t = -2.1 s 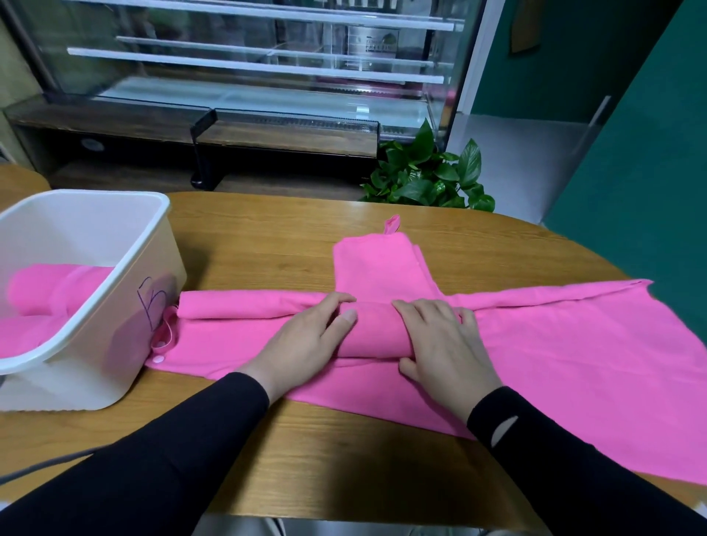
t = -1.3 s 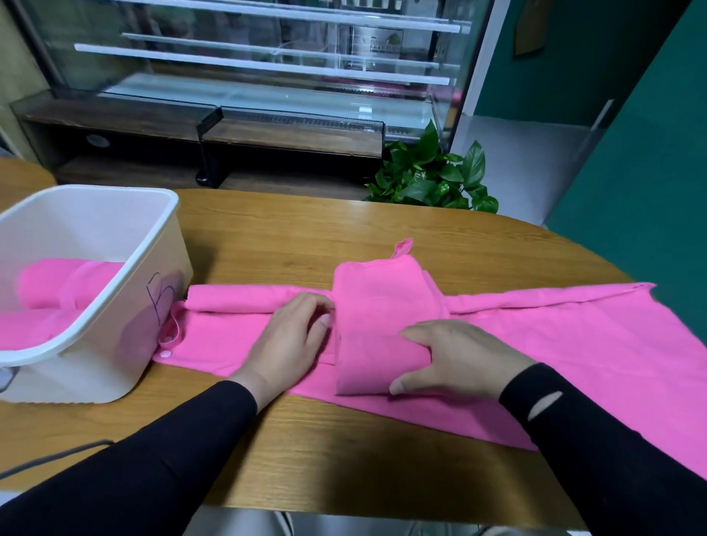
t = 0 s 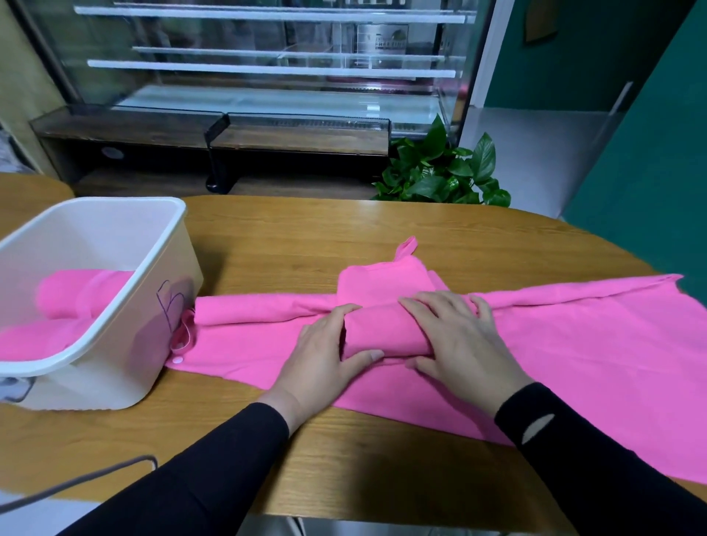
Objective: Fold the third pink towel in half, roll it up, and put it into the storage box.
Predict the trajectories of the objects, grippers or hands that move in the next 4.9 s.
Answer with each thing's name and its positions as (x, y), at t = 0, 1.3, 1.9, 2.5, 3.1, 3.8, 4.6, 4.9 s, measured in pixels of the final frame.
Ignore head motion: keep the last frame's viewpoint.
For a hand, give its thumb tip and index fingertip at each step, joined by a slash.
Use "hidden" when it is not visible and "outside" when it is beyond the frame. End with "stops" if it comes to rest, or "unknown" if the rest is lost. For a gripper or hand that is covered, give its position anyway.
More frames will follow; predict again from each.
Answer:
pink towel: (389, 325) (400, 350) (398, 331) (394, 318) (443, 306) (457, 358) (465, 359) (455, 359)
left hand: (383, 350)/(363, 307) (361, 330)/(360, 335) (384, 360)/(360, 307) (388, 349)/(371, 294) (425, 355)/(403, 328) (389, 336)/(380, 341) (378, 332)/(354, 348) (370, 312)/(360, 343)
right hand: (400, 366)/(403, 304) (415, 378)/(426, 325) (417, 319)/(432, 310) (397, 329)/(404, 295) (419, 305)/(418, 293) (483, 369)/(426, 342) (471, 358)/(438, 322) (457, 348)/(431, 326)

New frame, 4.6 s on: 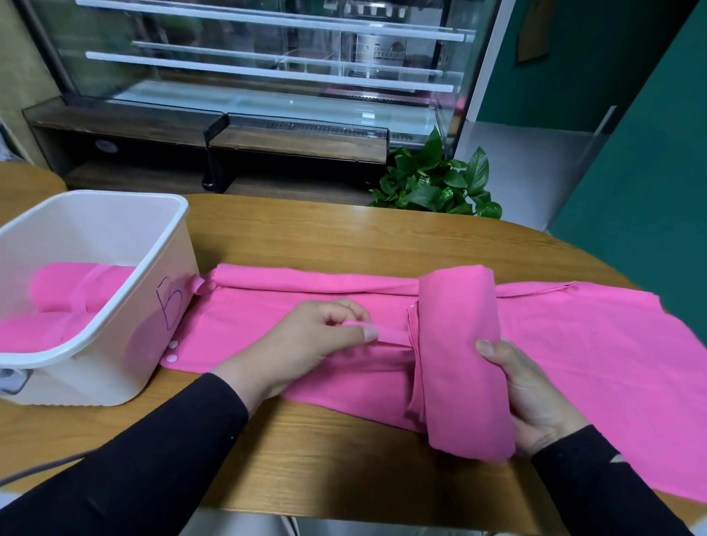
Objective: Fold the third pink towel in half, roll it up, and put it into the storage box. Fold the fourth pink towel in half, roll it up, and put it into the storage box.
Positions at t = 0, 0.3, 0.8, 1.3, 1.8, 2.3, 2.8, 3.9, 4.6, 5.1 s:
pink towel: (462, 362) (454, 364) (453, 381) (455, 408) (426, 389) (393, 358) (375, 362) (265, 237) (44, 260) (50, 319)
left hand: (378, 334)/(355, 350) (374, 314)/(363, 344) (364, 301)/(379, 284) (395, 367)/(410, 320) (392, 391)/(411, 319) (376, 391)/(380, 331) (338, 397)/(352, 323) (273, 322)/(262, 330) (256, 319)/(248, 330) unknown
right hand: (470, 361)/(435, 327) (455, 352)/(428, 331) (478, 391)/(419, 348) (444, 406)/(402, 316) (387, 398)/(374, 337) (391, 396)/(381, 324) (394, 415)/(396, 328) (225, 275)/(236, 214) outside outside/(30, 275)

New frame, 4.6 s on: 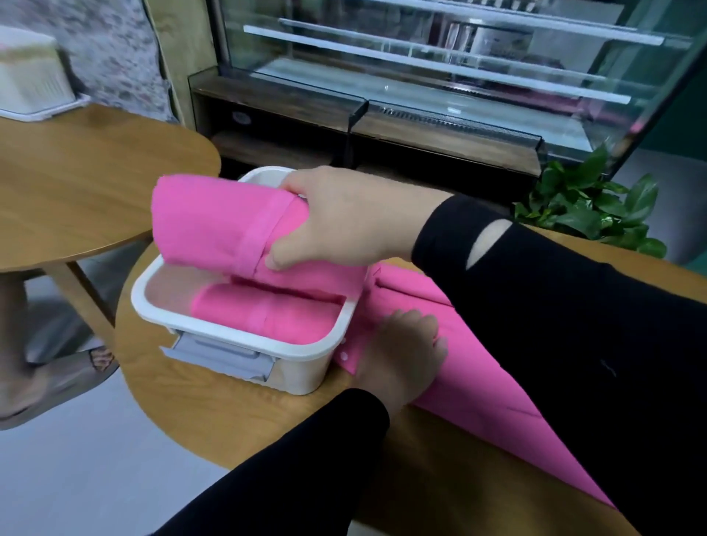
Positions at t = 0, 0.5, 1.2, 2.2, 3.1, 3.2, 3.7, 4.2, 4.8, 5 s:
pink towel: (252, 234) (229, 289) (207, 283) (207, 283) (207, 283) (207, 283) (207, 283) (207, 283) (207, 283) hidden
pink towel: (486, 381) (486, 381) (486, 381) (613, 386) (669, 396) (675, 400) (704, 409) (627, 355) (586, 333) (590, 331)
right hand: (268, 262)/(279, 232) (228, 323)/(251, 250) (609, 394)/(590, 370) (611, 325)/(611, 304) (561, 453)/(564, 455) (577, 455)/(583, 463) (618, 457)/(623, 456) (605, 323)/(627, 343) (564, 301)/(587, 325) (563, 302)/(591, 326)

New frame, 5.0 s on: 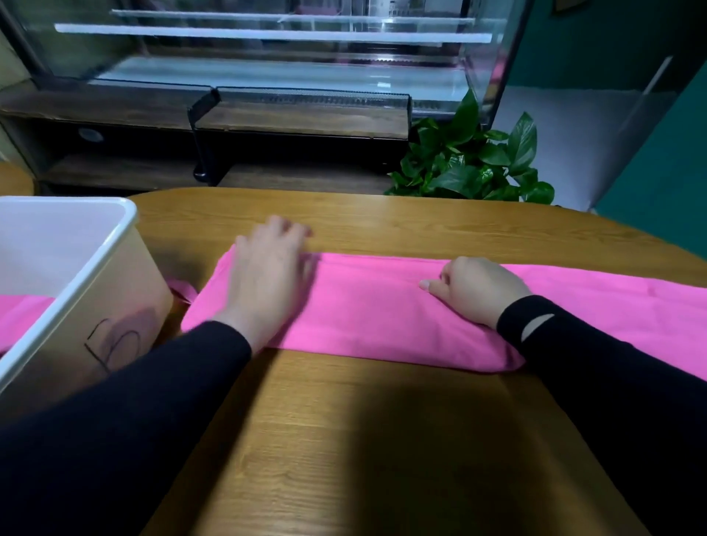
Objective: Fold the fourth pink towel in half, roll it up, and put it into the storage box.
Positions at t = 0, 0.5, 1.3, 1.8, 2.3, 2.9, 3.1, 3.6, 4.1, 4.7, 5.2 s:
pink towel: (431, 315) (481, 319) (506, 332) (472, 317) (466, 303) (479, 302) (479, 299) (477, 298) (471, 297) (489, 301) (528, 307)
left hand: (311, 254)/(303, 241) (368, 305)/(360, 281) (564, 301)/(541, 304) (480, 285)/(453, 287) (456, 258)/(440, 245) (394, 259)/(364, 258) (377, 253)/(362, 247) (391, 286)/(379, 255) (353, 267)/(348, 237) (410, 346)/(402, 291) (400, 268)/(403, 251)
right hand: (421, 280)/(454, 300) (548, 334)/(551, 324) outside outside (686, 268)/(682, 263) (643, 293)/(636, 268) (644, 293)/(638, 267) (562, 308)/(545, 274) (571, 300)/(557, 267) (523, 356)/(505, 300) (445, 316)/(454, 285)

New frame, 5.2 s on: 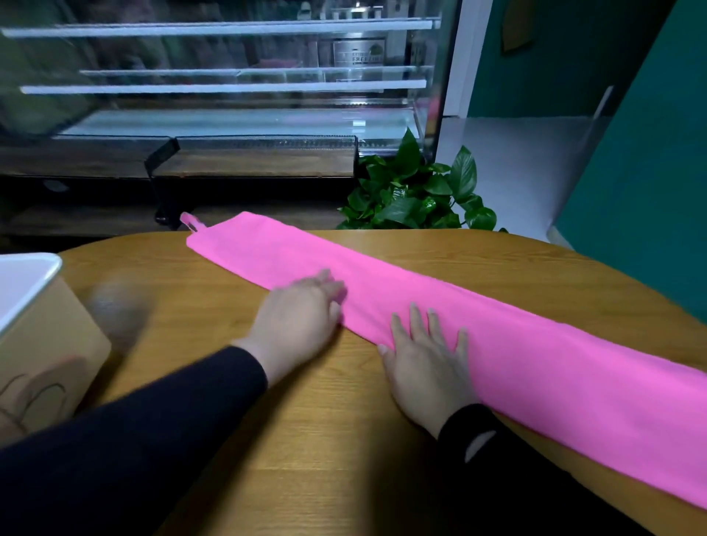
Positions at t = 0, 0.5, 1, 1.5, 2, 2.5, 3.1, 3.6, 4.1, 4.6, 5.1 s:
pink towel: (453, 332) (429, 320) (390, 332) (352, 371) (335, 396) (326, 421) (321, 426) (317, 415) (315, 405) (314, 402) (309, 398)
left hand: (335, 301)/(341, 284) (343, 301)/(334, 273) (345, 348)/(341, 318) (335, 387)/(320, 347) (309, 398)/(307, 348) outside outside outside outside outside (268, 529)/(271, 520)
right hand: (379, 345)/(392, 313) (461, 364)/(437, 334) (372, 381)/(357, 348) (399, 473)/(374, 428) outside/(376, 488) outside outside outside (404, 534)/(397, 527) outside/(385, 528) (392, 494)/(389, 494)

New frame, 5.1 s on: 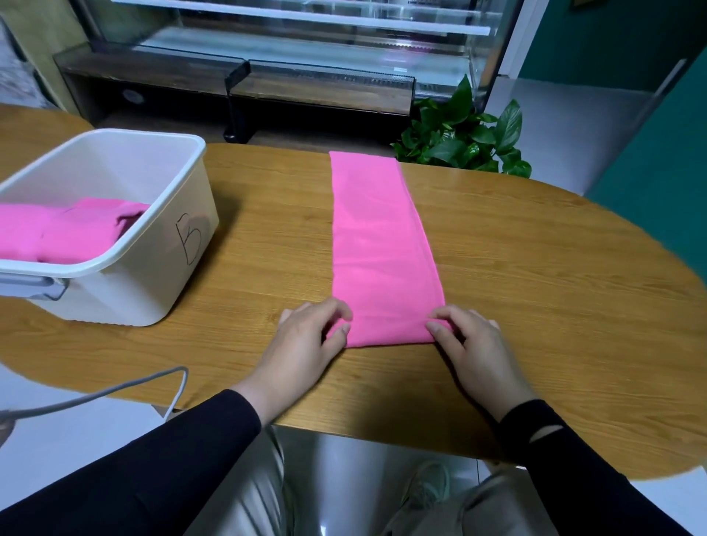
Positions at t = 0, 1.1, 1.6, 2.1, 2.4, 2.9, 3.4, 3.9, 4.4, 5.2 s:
pink towel: (381, 254) (371, 258) (370, 254) (368, 250) (365, 257) stops
left hand: (348, 326)/(350, 322) (333, 329)/(327, 317) (330, 346)/(327, 314) (321, 320)/(324, 304) (317, 319)/(324, 310) (329, 335)/(329, 310) (333, 338)/(331, 313) (327, 323)/(329, 299) (325, 320)/(330, 312) (336, 339)/(330, 308)
right hand: (429, 322)/(426, 324) (405, 333)/(412, 339) (415, 341)/(408, 328) (411, 331)/(410, 324) (410, 327)/(413, 334) (397, 348)/(401, 318) (417, 327)/(408, 319) (400, 333)/(398, 312) (410, 323)/(407, 320) (412, 327)/(405, 329)

